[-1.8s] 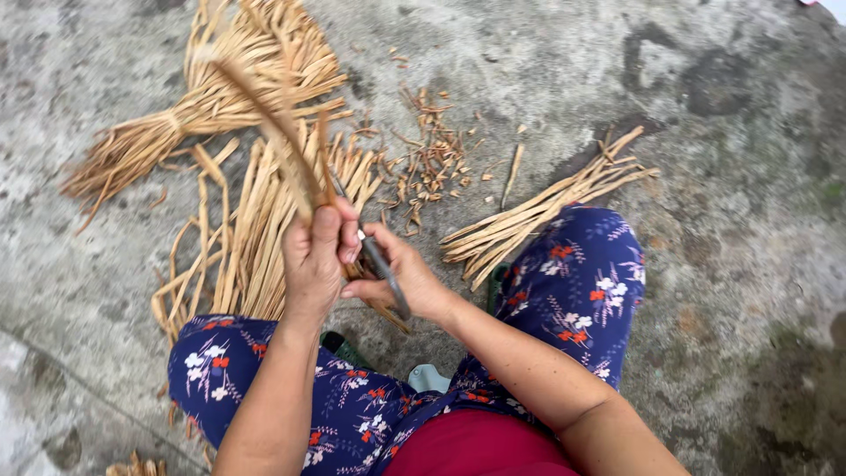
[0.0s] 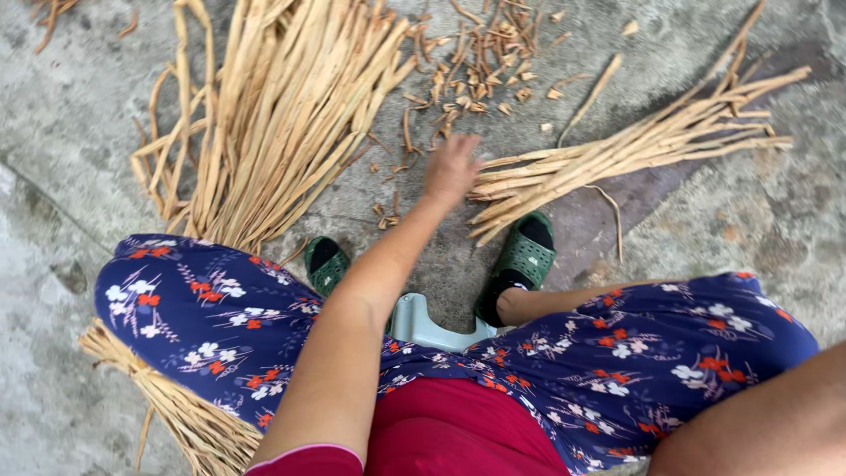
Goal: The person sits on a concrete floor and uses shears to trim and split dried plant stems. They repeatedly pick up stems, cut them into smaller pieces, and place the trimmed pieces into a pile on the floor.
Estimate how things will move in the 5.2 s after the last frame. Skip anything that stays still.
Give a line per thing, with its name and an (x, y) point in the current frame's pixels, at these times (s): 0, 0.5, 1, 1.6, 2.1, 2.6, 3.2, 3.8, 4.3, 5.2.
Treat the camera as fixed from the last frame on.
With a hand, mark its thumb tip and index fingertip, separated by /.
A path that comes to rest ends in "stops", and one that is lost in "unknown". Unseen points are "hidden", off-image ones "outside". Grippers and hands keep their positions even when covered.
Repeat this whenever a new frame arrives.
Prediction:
large dark metal shears: hidden hidden (754, 61) outside (368, 37) (426, 107) (399, 168) (560, 17) (427, 102) (442, 117)
small bunch of dried stems: hidden (324, 140) (282, 132) (90, 87) (362, 138) (393, 122) (344, 145) (364, 207) (342, 216) (329, 217)
left hand: (496, 153)/(492, 122) (335, 162)/(310, 131) (284, 136)/(274, 114) (102, 65)/(74, 28) (384, 163)/(386, 128) (409, 201)/(414, 182) (372, 149)/(359, 113) (406, 237)/(404, 168) (384, 219)/(399, 186) (371, 214)/(375, 184)

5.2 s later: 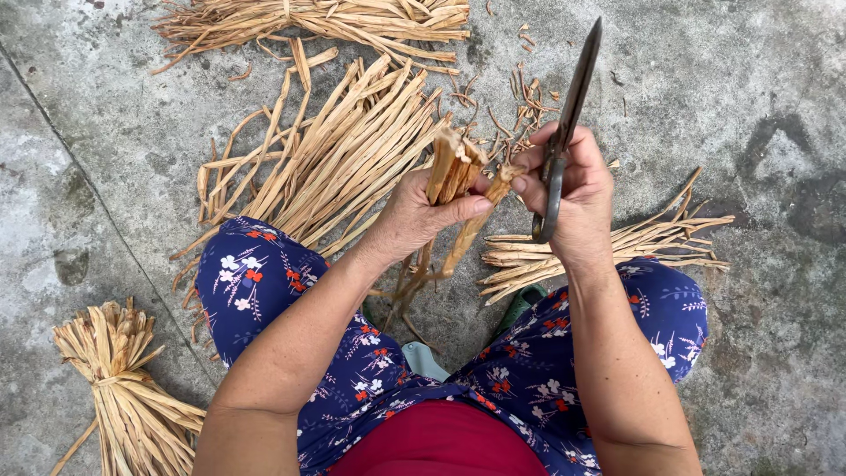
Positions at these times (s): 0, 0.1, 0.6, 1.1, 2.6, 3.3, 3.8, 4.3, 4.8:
large dark metal shears: (560, 143) (556, 145) (534, 151) (477, 185) (519, 156) (553, 148) (537, 162) (541, 165) (546, 156)
small bunch of dried stems: (447, 205) (445, 205) (434, 203) (425, 197) (443, 197) (439, 203) (442, 212) stops
left hand: (482, 206)/(484, 190) (482, 202)/(483, 189) (466, 177)/(463, 170) (442, 158)/(443, 157) (467, 175)/(471, 166) (464, 179)/(472, 166) (475, 201)/(484, 194) (472, 202)/(476, 192) (475, 203)/(475, 193)
right hand: (511, 179)/(540, 138) (503, 180)/(535, 137) (492, 195)/(517, 135) (443, 233)/(477, 168) (477, 180)/(502, 150) (495, 183)/(526, 146) (486, 203)/(513, 151) (488, 204)/(516, 157) (493, 190)/(519, 149)

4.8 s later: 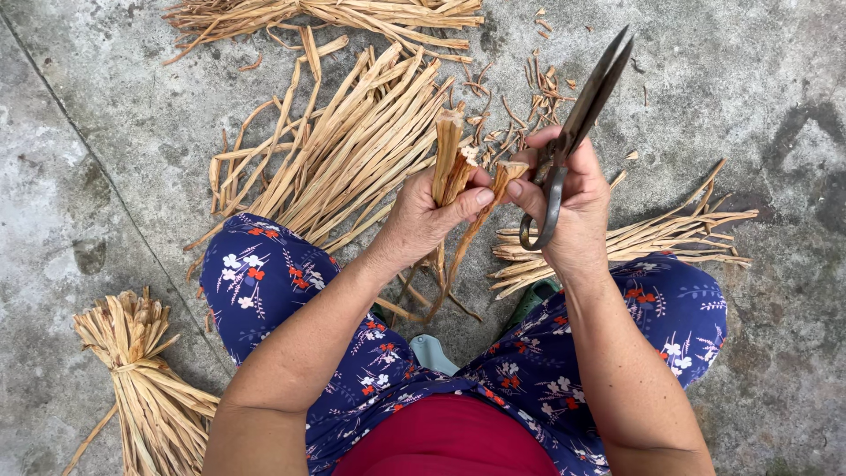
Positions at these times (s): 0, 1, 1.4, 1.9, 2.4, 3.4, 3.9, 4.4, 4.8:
large dark metal shears: (562, 148) (487, 184) (483, 183) (522, 173) (535, 176) (556, 158) (497, 178) (485, 179) (487, 187)
small bunch of dried stems: (452, 205) (431, 202) (433, 203) (433, 204) (453, 202) (453, 210) (440, 208) stops
left hand: (486, 197)/(486, 187) (454, 161)/(458, 157) (457, 160)/(460, 158) (458, 162)/(468, 153) (487, 181)/(484, 158) (489, 200)/(488, 184) (453, 165)/(460, 156) stops
right hand: (505, 184)/(533, 141) (451, 230)/(482, 169) (445, 224)/(481, 178) (470, 198)/(493, 172) (475, 196)/(507, 166) (493, 187)/(528, 145) (456, 228)/(497, 159) (442, 227)/(488, 169) (451, 216)/(473, 179)

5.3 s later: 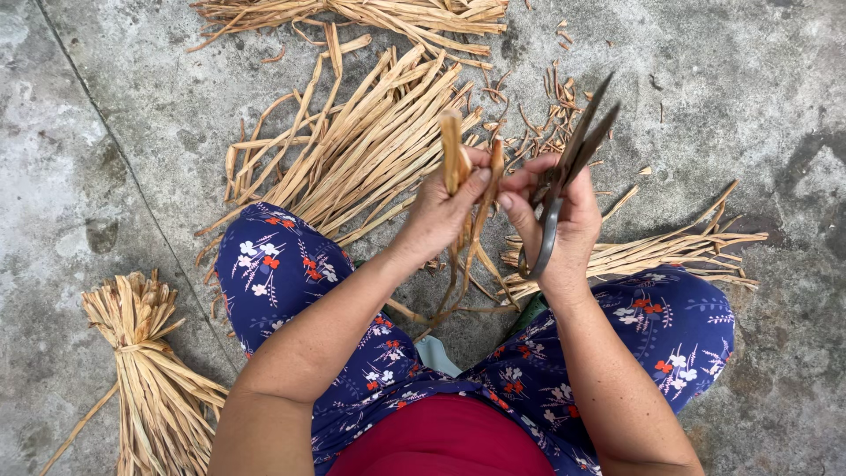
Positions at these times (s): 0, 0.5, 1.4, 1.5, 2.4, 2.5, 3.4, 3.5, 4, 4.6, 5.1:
large dark metal shears: (562, 178) (585, 149) (507, 173) (503, 179) (496, 181) (496, 181) (466, 180) (459, 186) (619, 163) (609, 194) (602, 207)
small bunch of dried stems: (467, 212) (487, 211) (454, 209) (454, 209) (453, 210) (452, 211) (441, 201) (441, 188) (529, 195) (415, 137) (331, 105)
left hand: (490, 170)/(498, 169) (514, 212)/(516, 179) (469, 159)/(472, 153) (468, 161)/(472, 156) (466, 160)/(468, 157) (471, 164)/(471, 160) (454, 186)/(459, 140) (452, 189)/(455, 132) (499, 220)/(531, 248) outside/(270, 4) (317, 13)/(355, 26)
right hand: (498, 196)/(530, 165) (520, 179)/(544, 157) (469, 208)/(501, 160) (462, 216)/(498, 162) (460, 212)/(485, 187) (458, 215)/(486, 184) (439, 215)/(463, 168) (440, 220)/(463, 170) (552, 162)/(578, 156) (556, 195)/(542, 187) (601, 184)/(605, 183)

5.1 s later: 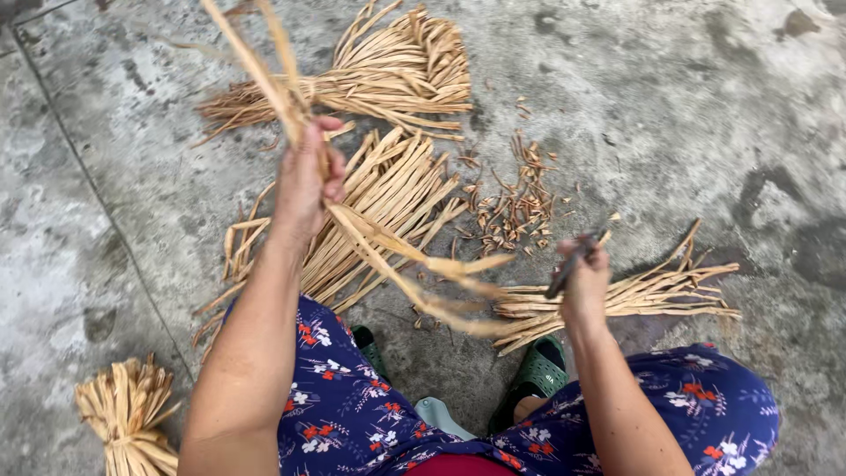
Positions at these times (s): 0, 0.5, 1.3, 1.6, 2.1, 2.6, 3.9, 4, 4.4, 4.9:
large dark metal shears: (576, 258) (538, 223) (528, 219) (536, 225) (548, 233) (554, 233) (545, 235) (535, 237) (547, 239) (526, 243)
small bunch of dried stems: (324, 192) (426, 224) (467, 241) (433, 231) (408, 219) (409, 224) (399, 241) (400, 242) (395, 246) (333, 244)
left hand: (310, 122)/(342, 128) (446, 233)/(457, 242) (482, 262)/(478, 214) (459, 231)/(469, 220) (424, 222)/(434, 204) (426, 229)/(437, 224) (419, 245)/(427, 240) (421, 247)/(429, 241) (413, 253)/(426, 239) (341, 245)/(356, 235)
right hand: (572, 237)/(577, 236) (505, 245)/(517, 217) (484, 244)/(499, 222) (505, 246)/(519, 218) (517, 252)/(529, 231) (520, 252)/(530, 237) (517, 262)/(529, 244) (508, 272)/(521, 243) (519, 257)/(525, 244) (530, 253)/(499, 243)

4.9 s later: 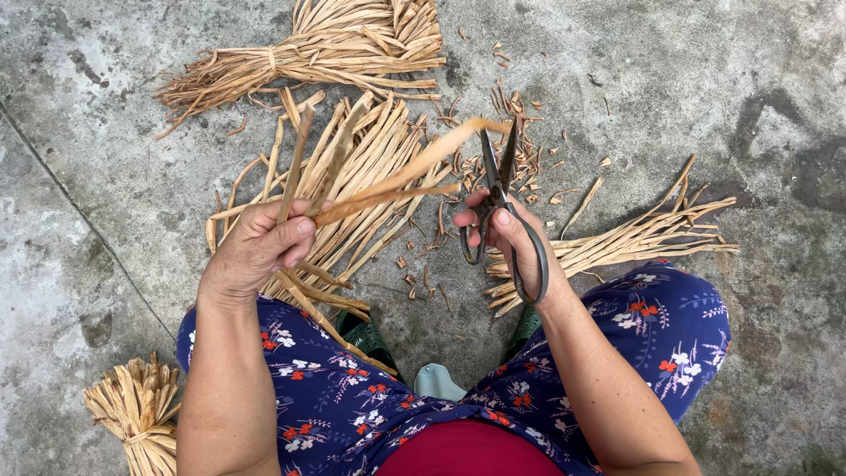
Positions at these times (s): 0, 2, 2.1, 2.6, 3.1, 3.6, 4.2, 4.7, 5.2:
large dark metal shears: (500, 198) hidden hidden hidden hidden hidden (702, 171) (597, 129) (499, 181)
small bunch of dried stems: (304, 222) (612, 228) (632, 230) (620, 254) (605, 252) hidden hidden hidden hidden
small bunch of dried stems: hidden hidden hidden hidden hidden (386, 226) (322, 181) (285, 158) (462, 199)
left hand: (308, 222)/(323, 210) (585, 257)/(577, 231) (604, 250)/(595, 225) (550, 280)/(537, 250) (423, 224)/(405, 195) (383, 245)/(362, 229) (332, 201)/(320, 189) (314, 142)/(308, 141) (464, 264)/(450, 231)

